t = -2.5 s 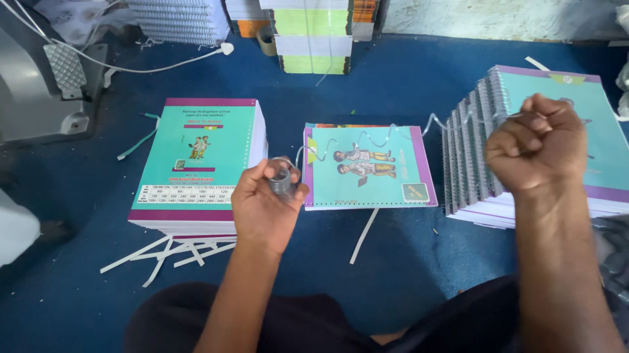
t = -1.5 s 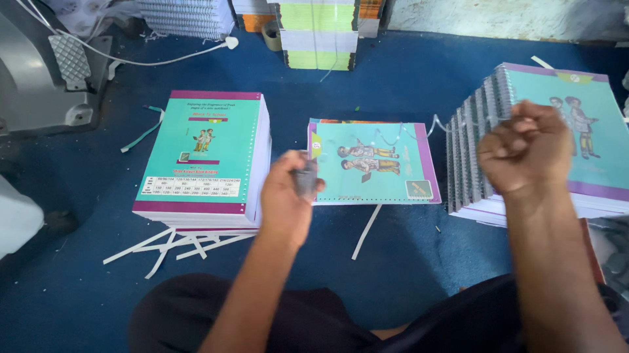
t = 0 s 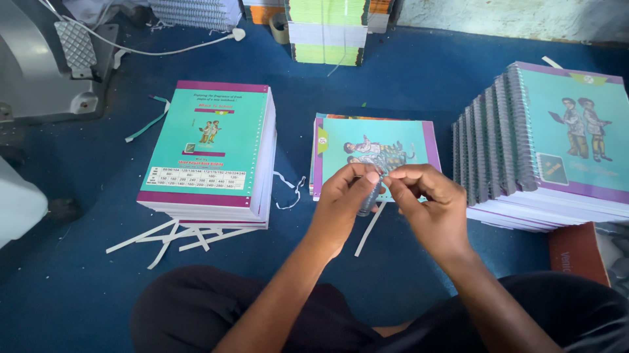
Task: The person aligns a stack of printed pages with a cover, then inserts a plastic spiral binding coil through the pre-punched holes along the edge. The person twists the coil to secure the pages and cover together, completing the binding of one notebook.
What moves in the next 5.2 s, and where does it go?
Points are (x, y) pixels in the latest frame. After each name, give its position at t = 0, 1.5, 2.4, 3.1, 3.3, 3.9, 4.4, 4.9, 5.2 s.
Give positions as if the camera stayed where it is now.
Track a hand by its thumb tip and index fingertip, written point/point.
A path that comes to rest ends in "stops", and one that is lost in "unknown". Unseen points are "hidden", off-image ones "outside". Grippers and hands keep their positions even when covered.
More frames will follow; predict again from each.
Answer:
clear plastic spiral coil: (374, 188) (407, 140) (385, 117) (382, 153) (355, 161) (366, 155) (379, 155) (412, 143) (415, 137)
left hand: (372, 174)/(381, 176) (332, 183)/(335, 174) (233, 151)/(223, 146) (354, 171)/(368, 172) (347, 160)/(363, 168) (358, 166)/(372, 174) (372, 186)/(365, 161) (354, 184)/(355, 181) (333, 180)/(337, 175)
right hand: (390, 182)/(388, 173) (493, 110)/(482, 109) (551, 96)/(547, 94) (425, 126)/(414, 128) (423, 130)/(420, 122) (379, 170)/(373, 159) (409, 152)/(401, 154) (476, 111)/(465, 118) (504, 101)/(493, 107)

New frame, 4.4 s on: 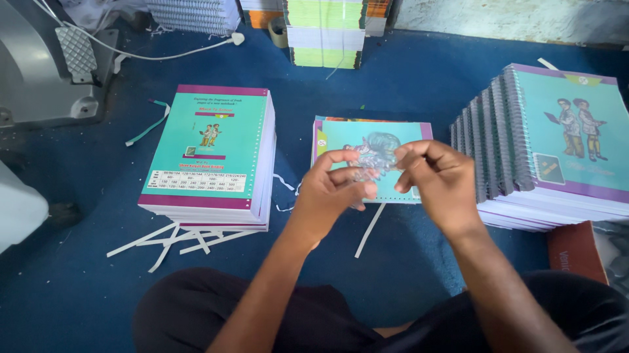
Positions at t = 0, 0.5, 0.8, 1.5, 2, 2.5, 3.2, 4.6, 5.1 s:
clear plastic spiral coil: (375, 157) (408, 145) (411, 139) (392, 117) (396, 128) (373, 140) (361, 166) (386, 148) (379, 115)
left hand: (370, 187)/(362, 162) (352, 185)/(353, 182) (330, 182)/(335, 177) (236, 155)/(226, 149) (308, 163)/(308, 158) (362, 178)/(367, 175) (371, 187)/(367, 171) (333, 158)/(345, 160) (223, 134)/(232, 134)
right hand: (405, 154)/(397, 156) (470, 112)/(460, 120) (497, 103)/(486, 109) (538, 95)/(531, 97) (480, 111)/(468, 112) (400, 140)/(392, 140) (371, 173)/(370, 161) (442, 142)/(433, 144) (521, 104)/(509, 108)

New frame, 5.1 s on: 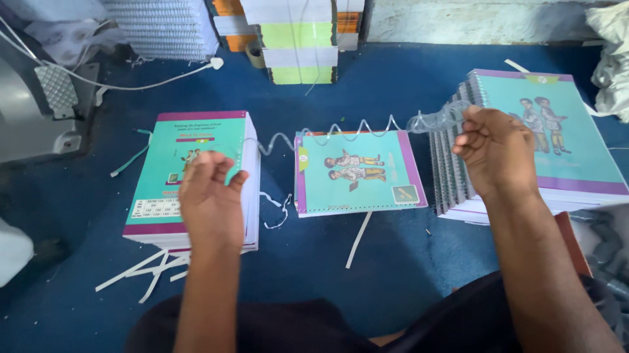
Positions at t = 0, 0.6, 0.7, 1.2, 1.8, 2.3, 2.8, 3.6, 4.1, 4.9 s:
clear plastic spiral coil: (349, 130) (336, 134) (330, 137) (346, 138) (353, 168) (335, 188) (324, 212) (307, 222) (282, 261) (270, 261)
left hand: (202, 159)/(211, 159) (116, 170)/(129, 171) (103, 176)/(116, 175) (206, 163)/(221, 158) (317, 178)/(321, 177) (340, 191)/(337, 178) (312, 228)/(314, 203) (317, 228)/(310, 216) (304, 221)/(308, 208) (290, 215)/(291, 211)
right hand: (481, 110)/(471, 115) (506, 108)/(502, 112) (506, 111)/(504, 116) (462, 125)/(453, 127) (377, 169)/(374, 168) (342, 214)/(337, 203) (351, 205)/(347, 197) (332, 221)/(328, 207) (313, 228)/(308, 221) (298, 225)/(294, 221)

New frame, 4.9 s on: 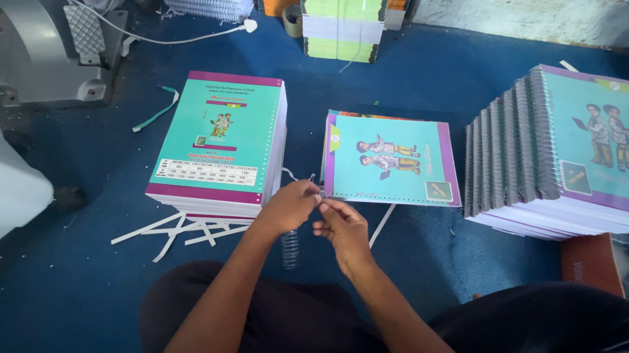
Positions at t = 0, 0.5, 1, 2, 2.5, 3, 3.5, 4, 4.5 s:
clear plastic spiral coil: (291, 240) (291, 239) (298, 234) (298, 228) (295, 228) (296, 225) (295, 219) (297, 217) (304, 210)
left hand: (317, 196)/(316, 192) (317, 196)/(316, 192) (322, 192)/(324, 202) (323, 187)/(326, 199) (325, 187)/(325, 199) (323, 186)/(324, 198) (322, 192)/(325, 196) (322, 187)/(315, 184) (318, 186)/(319, 187)
right hand: (324, 207)/(319, 203) (325, 206)/(321, 203) (328, 201)/(322, 205) (326, 198)/(319, 204) (328, 196)/(320, 205) (326, 196)/(320, 205) (330, 189)/(326, 205) (329, 200)/(327, 202) (330, 191)/(322, 207)

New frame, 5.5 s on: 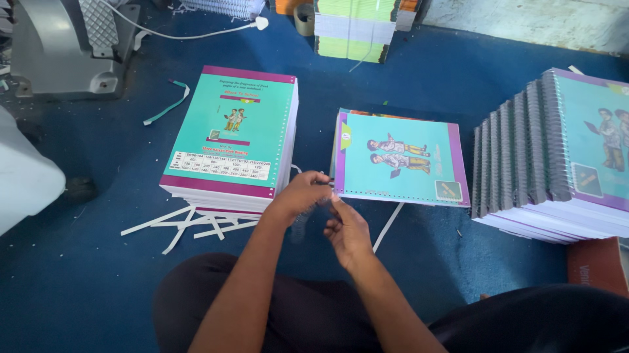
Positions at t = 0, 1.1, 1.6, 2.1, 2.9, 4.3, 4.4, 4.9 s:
clear plastic spiral coil: (303, 220) (299, 222) (299, 225) (297, 226) (302, 229) (318, 209) stops

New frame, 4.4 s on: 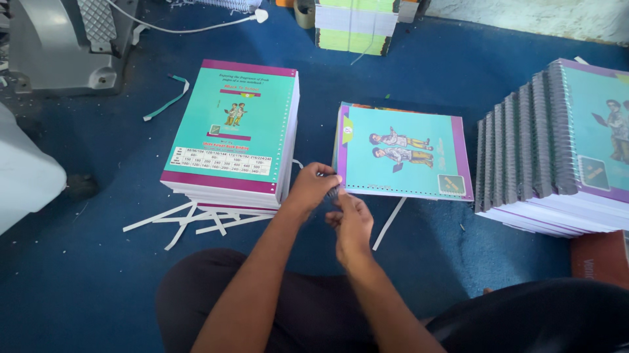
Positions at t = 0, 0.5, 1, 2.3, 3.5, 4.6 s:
clear plastic spiral coil: (320, 203) (320, 204) (315, 220) (324, 200) (305, 219) (301, 218)
left hand: (339, 177)/(333, 172) (340, 178)/(334, 174) (343, 180)/(343, 185) (333, 181)/(330, 180) (339, 193)/(333, 170) (335, 192)/(324, 167)
right hand: (344, 192)/(339, 196) (344, 193)/(337, 195) (343, 191)/(334, 194) (344, 187)/(347, 185) (344, 188)/(338, 194) (345, 192)/(343, 196)

